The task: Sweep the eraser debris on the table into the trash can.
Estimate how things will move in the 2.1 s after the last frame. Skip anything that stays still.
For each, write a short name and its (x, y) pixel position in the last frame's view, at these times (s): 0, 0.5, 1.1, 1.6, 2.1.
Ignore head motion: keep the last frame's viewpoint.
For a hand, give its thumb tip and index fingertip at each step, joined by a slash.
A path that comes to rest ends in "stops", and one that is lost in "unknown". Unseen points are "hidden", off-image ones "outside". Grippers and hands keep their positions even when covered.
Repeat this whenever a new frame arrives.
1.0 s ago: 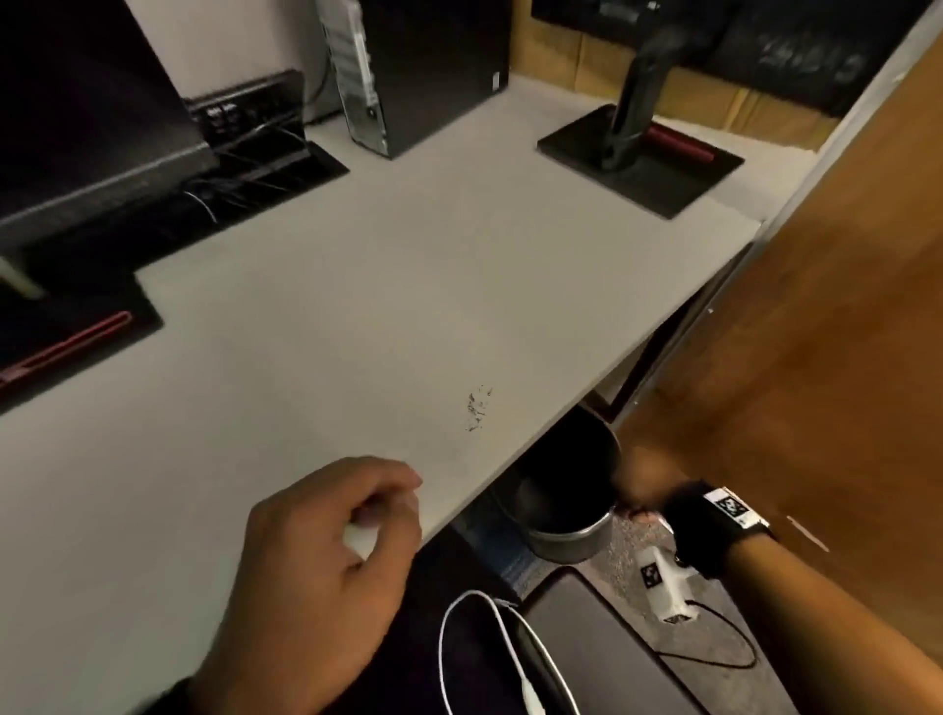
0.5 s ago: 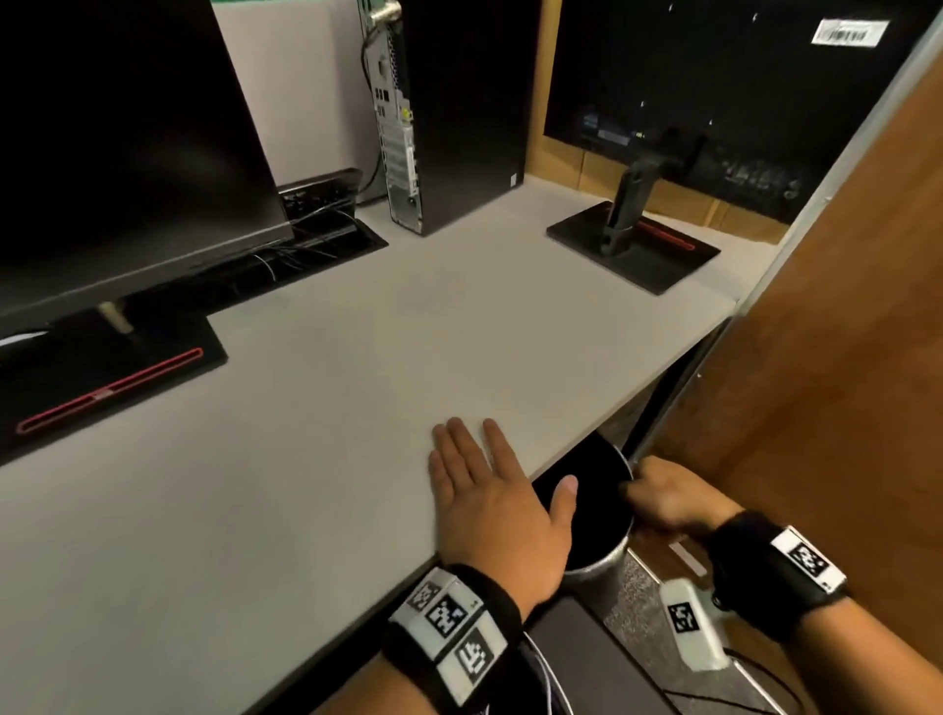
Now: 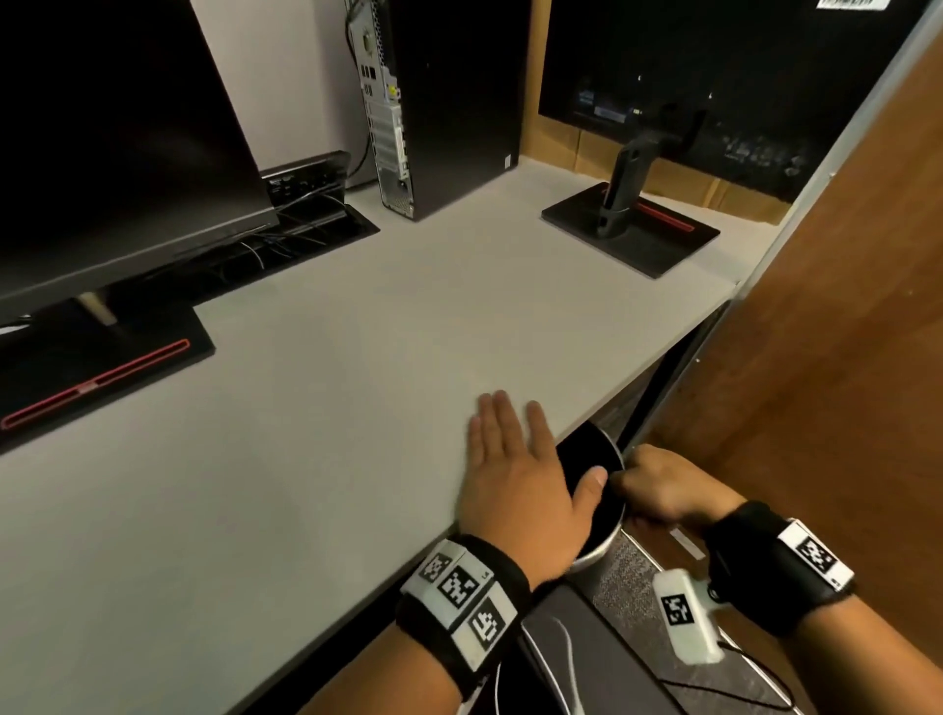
left hand: (593, 462)/(529, 396) (581, 426)/(523, 371) (613, 407)/(559, 352) (651, 460)/(625, 395) (596, 428)/(547, 372)
right hand: (618, 483)/(627, 513) (625, 478)/(634, 512) (640, 464)/(648, 496) (641, 457)/(653, 491) (630, 466)/(639, 501)

